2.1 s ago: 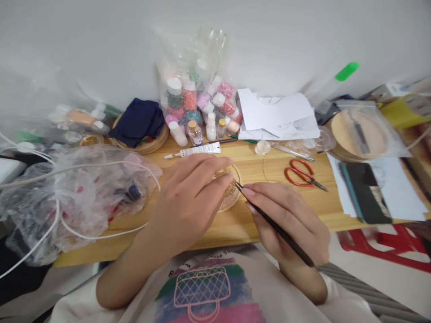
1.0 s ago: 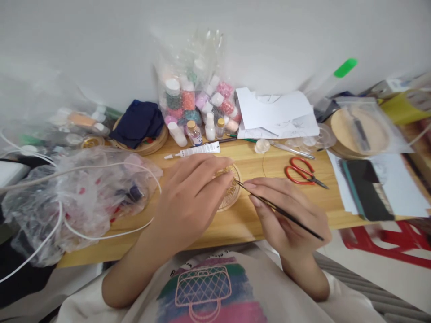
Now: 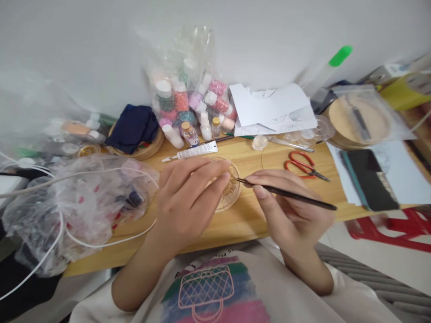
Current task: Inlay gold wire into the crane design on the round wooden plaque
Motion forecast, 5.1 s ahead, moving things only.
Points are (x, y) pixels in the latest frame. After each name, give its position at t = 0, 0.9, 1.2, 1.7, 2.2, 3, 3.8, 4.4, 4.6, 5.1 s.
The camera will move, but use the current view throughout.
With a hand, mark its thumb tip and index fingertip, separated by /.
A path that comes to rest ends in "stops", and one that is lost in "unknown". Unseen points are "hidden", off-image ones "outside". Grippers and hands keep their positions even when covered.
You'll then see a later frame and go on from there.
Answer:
black tweezers: (287, 194) (289, 209) (288, 208) (286, 206) (283, 201) (264, 183) (259, 183) stops
left hand: (221, 181)/(235, 181) (222, 183)/(232, 182) (224, 183)/(234, 182) (224, 184)/(235, 184) (220, 184)/(228, 178) (221, 195)/(222, 181) (232, 199)/(233, 183) (235, 201)/(235, 181) stops
right hand: (252, 189)/(248, 183) (254, 200)/(248, 191) (253, 199)/(247, 191) (254, 198)/(247, 191) (254, 195)/(247, 189) (252, 184)/(246, 183) (247, 184)/(241, 181) stops

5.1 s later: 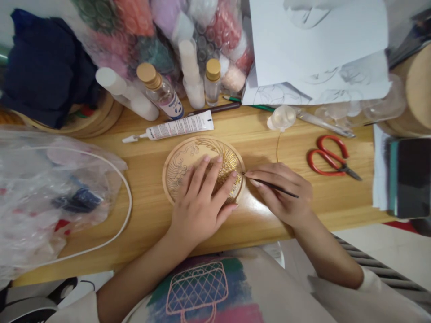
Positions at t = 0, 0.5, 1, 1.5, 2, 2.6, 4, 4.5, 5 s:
black tweezers: (271, 185) (272, 183) (303, 163) (301, 158) (296, 155) (294, 154) (280, 180) (273, 180) (274, 182)
left hand: (235, 201)/(235, 174) (235, 200)/(235, 175) (232, 198)/(233, 175) (223, 198)/(226, 170) (226, 201)/(235, 173) (227, 201)/(235, 172) (228, 205)/(232, 175) stops
right hand: (252, 183)/(244, 179) (255, 182)/(247, 179) (277, 163)/(271, 159) (281, 159)/(274, 157) (278, 158)/(268, 155) (273, 156)/(268, 155) (257, 179)/(250, 174) (252, 180)/(245, 175) (252, 181)/(247, 177)

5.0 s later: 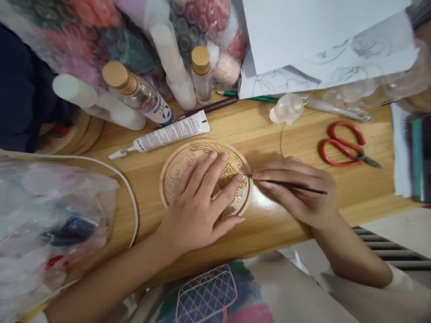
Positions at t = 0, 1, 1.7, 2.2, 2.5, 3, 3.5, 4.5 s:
black tweezers: (286, 184) (287, 185) (286, 185) (285, 185) (284, 185) (287, 185) (285, 184) (287, 198)
left hand: (239, 213)/(240, 179) (238, 211)/(235, 177) (237, 210)/(237, 177) (237, 210)/(240, 177) (237, 210)/(238, 175) (236, 209)/(236, 175) (236, 209)/(236, 174) (230, 218)/(228, 178)
right hand: (261, 185)/(254, 181) (262, 186)/(255, 182) (262, 186)/(253, 184) (262, 186)/(252, 183) (262, 186)/(252, 183) (262, 186)/(253, 183) (261, 185)/(253, 182) (263, 196)/(255, 192)

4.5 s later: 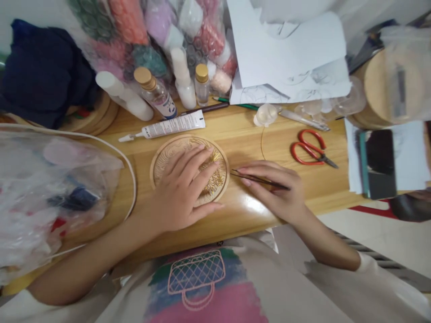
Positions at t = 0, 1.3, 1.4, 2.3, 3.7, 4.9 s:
black tweezers: (261, 180) (250, 182) (250, 182) (253, 180) (260, 172) (254, 180)
left hand: (216, 200)/(217, 166) (211, 190)/(219, 181) stops
right hand: (244, 181)/(237, 174) (238, 183)/(227, 183) (238, 183)/(227, 183) (239, 182)/(230, 182) (243, 176)/(235, 171) (239, 182)/(230, 182)

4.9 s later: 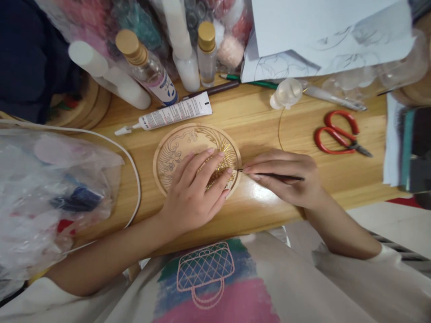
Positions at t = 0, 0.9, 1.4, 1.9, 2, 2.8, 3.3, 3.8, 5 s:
black tweezers: (271, 175) (274, 172) (282, 162) (285, 160) (287, 159) (303, 145) (300, 148) (310, 160) (247, 153)
round wooden plaque with crane design: (197, 164) (197, 164) (197, 164) (197, 164) (197, 164) (197, 164) (197, 164) (198, 165) (201, 179)
left hand: (223, 187)/(231, 173) (224, 187)/(231, 174) (224, 189)/(233, 174) (225, 188)/(231, 173) (226, 188)/(231, 173) (226, 188)/(232, 172) (227, 189)/(232, 174) (226, 190)/(231, 173) (205, 179)/(208, 159)
right hand: (252, 177)/(243, 178) (255, 175)/(245, 174) (260, 164)/(254, 162) (261, 161)/(257, 161) (262, 159)/(259, 160) (278, 145)/(278, 143) (274, 147)/(275, 144) (277, 154)/(279, 147) (224, 151)/(220, 147)

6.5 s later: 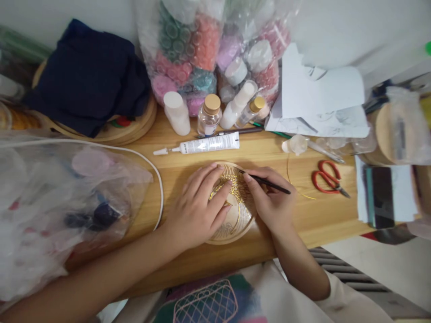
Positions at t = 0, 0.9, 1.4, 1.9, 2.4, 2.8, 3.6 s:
black tweezers: (264, 181) (284, 185) (293, 173) (283, 174) (281, 174) stops
left hand: (226, 203)/(229, 185) (223, 201)/(230, 185) (223, 202)/(228, 179) (230, 199)/(233, 175) stops
right hand: (245, 176)/(242, 175) (259, 180)/(261, 176) (276, 167)/(272, 167) (267, 169)/(263, 170) (262, 169)/(262, 170) (260, 169)/(260, 171) (259, 169)/(259, 170)

